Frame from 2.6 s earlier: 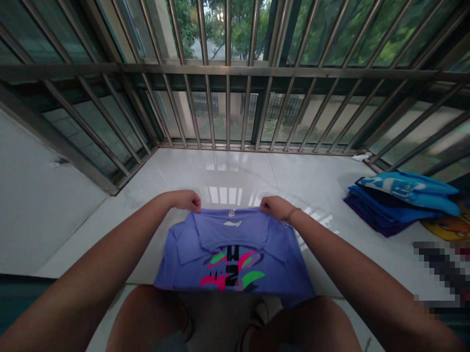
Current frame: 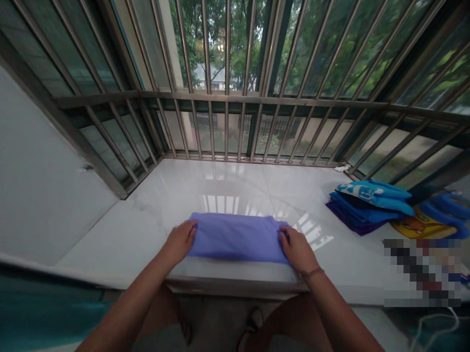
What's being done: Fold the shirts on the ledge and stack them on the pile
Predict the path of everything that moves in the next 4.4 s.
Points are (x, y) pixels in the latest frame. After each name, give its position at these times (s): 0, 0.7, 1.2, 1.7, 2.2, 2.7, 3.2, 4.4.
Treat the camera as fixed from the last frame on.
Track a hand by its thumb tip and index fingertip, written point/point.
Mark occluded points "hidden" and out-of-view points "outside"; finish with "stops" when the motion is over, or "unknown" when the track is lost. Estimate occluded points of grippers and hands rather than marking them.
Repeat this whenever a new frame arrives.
purple T-shirt: (238, 238) (243, 207) (242, 240) (271, 244) (252, 244) (257, 249) (341, 214) hidden
left hand: (196, 228)/(198, 223) (190, 213)/(191, 211) (184, 248)/(185, 249) (190, 254)/(192, 254) (190, 246)/(190, 249) (198, 242)/(197, 246) (235, 235)/(231, 244) (234, 236)/(229, 245)
right hand: (280, 231)/(279, 229) (300, 219)/(296, 214) (302, 238)/(308, 239) (316, 223)/(319, 228) (211, 266)/(214, 243) (247, 270)/(236, 259) (343, 171)/(341, 169) unknown

